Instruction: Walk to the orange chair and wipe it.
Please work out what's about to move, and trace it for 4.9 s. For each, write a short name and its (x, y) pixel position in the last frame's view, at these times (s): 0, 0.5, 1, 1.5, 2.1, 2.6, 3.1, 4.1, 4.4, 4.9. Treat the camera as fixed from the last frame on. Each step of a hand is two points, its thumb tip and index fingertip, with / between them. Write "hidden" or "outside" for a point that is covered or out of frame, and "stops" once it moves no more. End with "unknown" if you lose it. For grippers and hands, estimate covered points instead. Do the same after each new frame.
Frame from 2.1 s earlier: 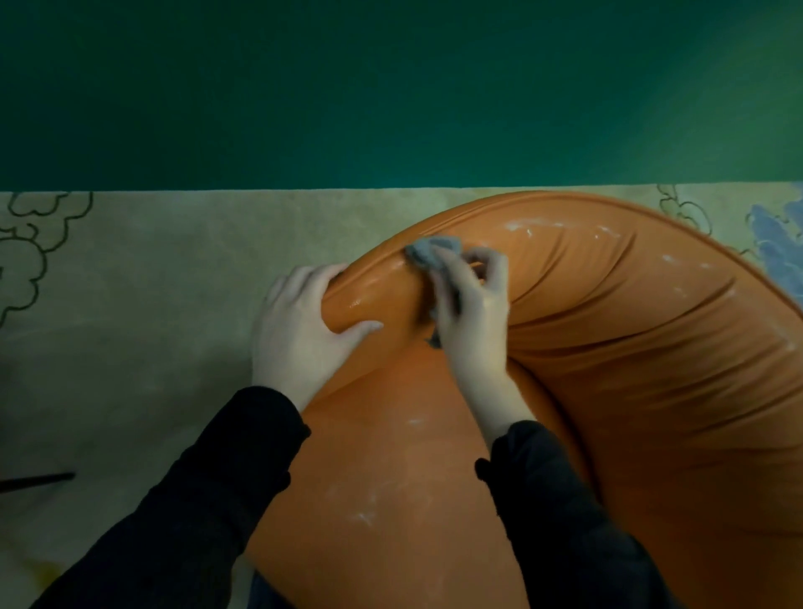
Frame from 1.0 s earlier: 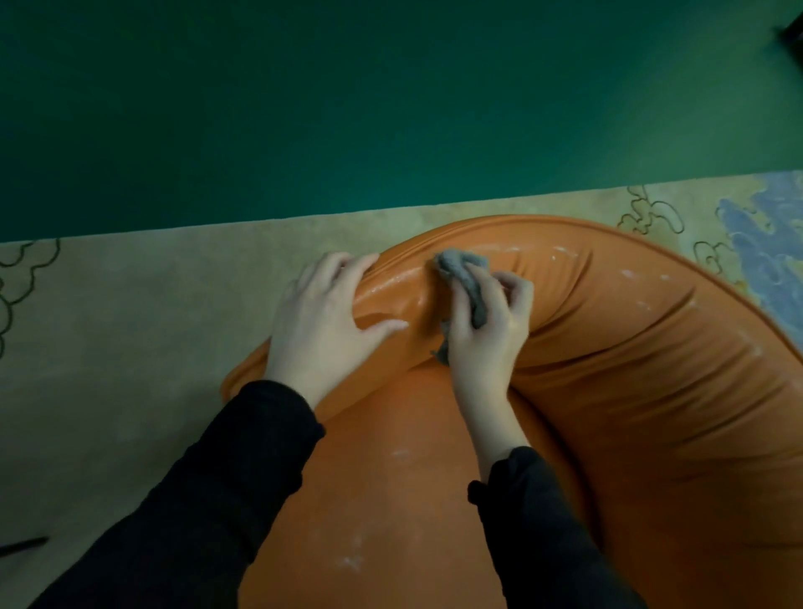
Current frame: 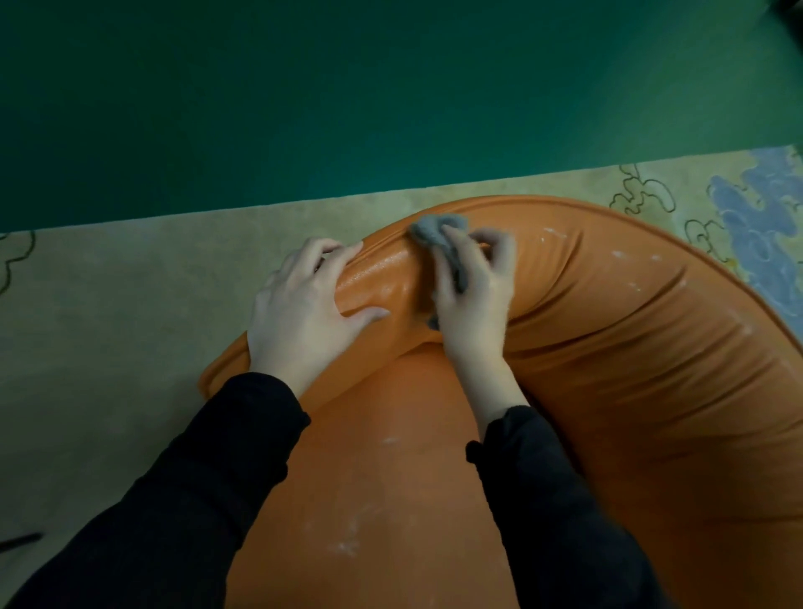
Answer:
gray cleaning cloth: (440, 241) (487, 264) (488, 263) (489, 262) (497, 212) (576, 229) (573, 226) (565, 277) (576, 240) (567, 245)
right hand: (447, 251)/(453, 231) (485, 276)/(491, 258) unknown

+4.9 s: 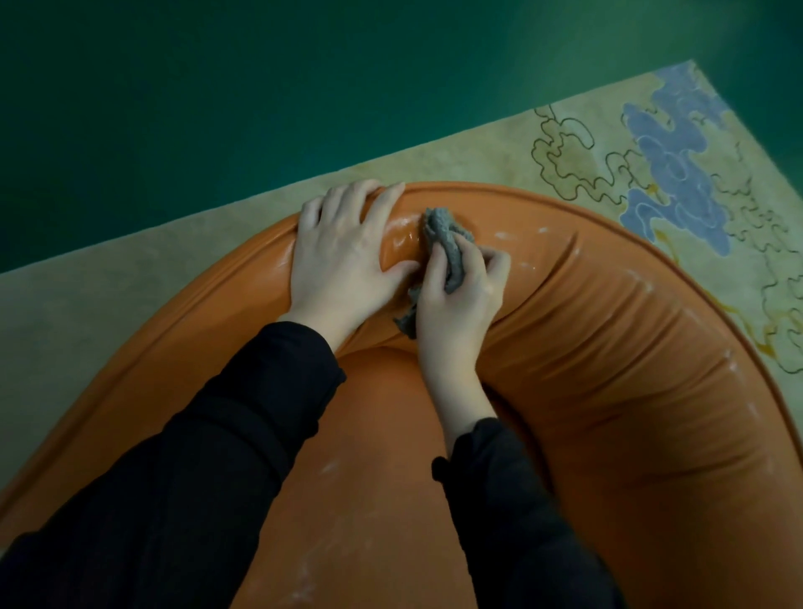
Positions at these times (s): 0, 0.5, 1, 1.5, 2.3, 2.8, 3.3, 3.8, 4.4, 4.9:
gray cleaning cloth: (443, 239) (448, 280) (492, 278) (542, 254) (555, 273) (578, 256) (588, 241) (614, 263) (601, 327) (605, 311)
left hand: (411, 258)/(392, 181) (420, 261)/(393, 181) (465, 256)/(450, 183) (468, 257)/(449, 183) (467, 257)/(447, 181) (470, 255)/(445, 181) (541, 285)/(551, 210) (535, 286)/(548, 213) (533, 286)/(547, 214) (546, 297)/(549, 215)
right hand: (445, 250)/(455, 239) (448, 290)/(460, 271) (494, 289)/(503, 269) (540, 269)/(551, 253) (557, 284)/(567, 268) (578, 267)/(584, 251) (591, 259)/(599, 238) (613, 280)/(626, 261) (593, 340)/(608, 327) (601, 320)/(612, 313)

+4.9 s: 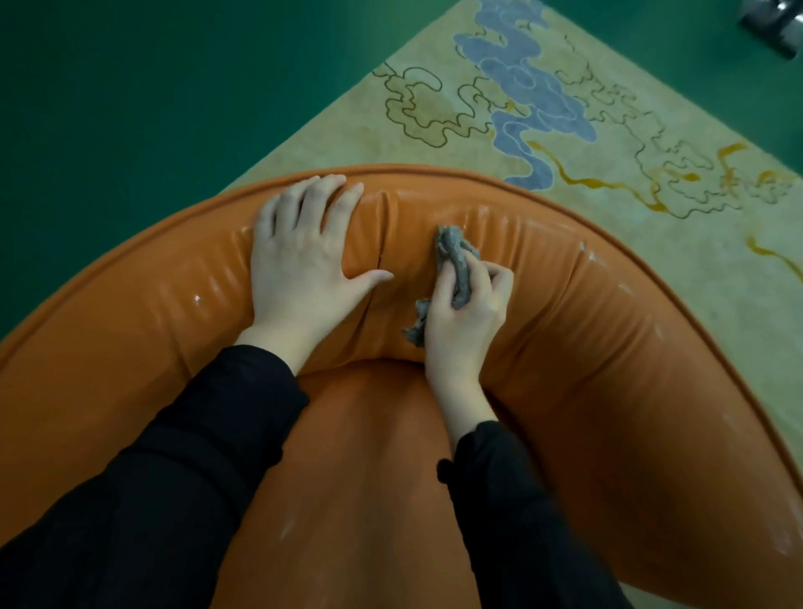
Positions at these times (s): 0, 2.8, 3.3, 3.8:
gray cleaning cloth: (453, 256) hidden hidden (580, 295)

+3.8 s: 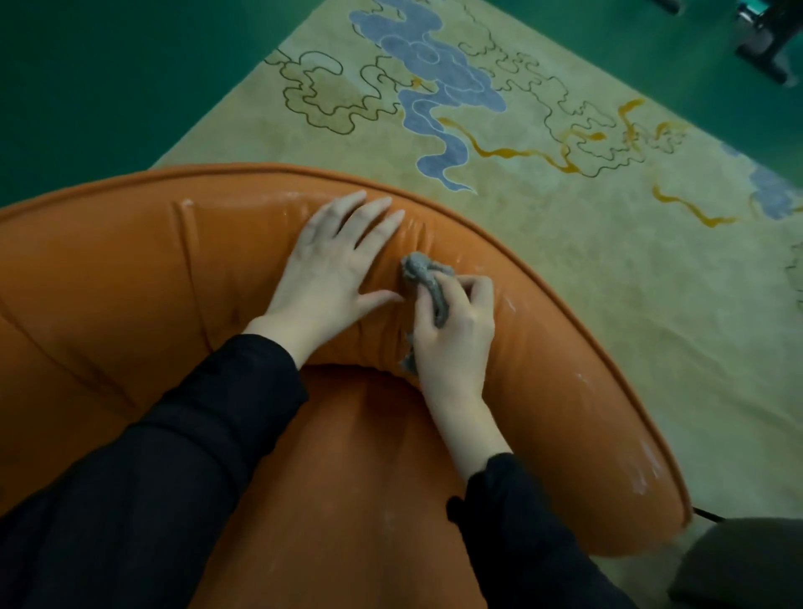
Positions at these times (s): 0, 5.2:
gray cleaning cloth: (425, 280) (648, 453)
right hand: (427, 290)/(433, 278) (653, 455)/(659, 444)

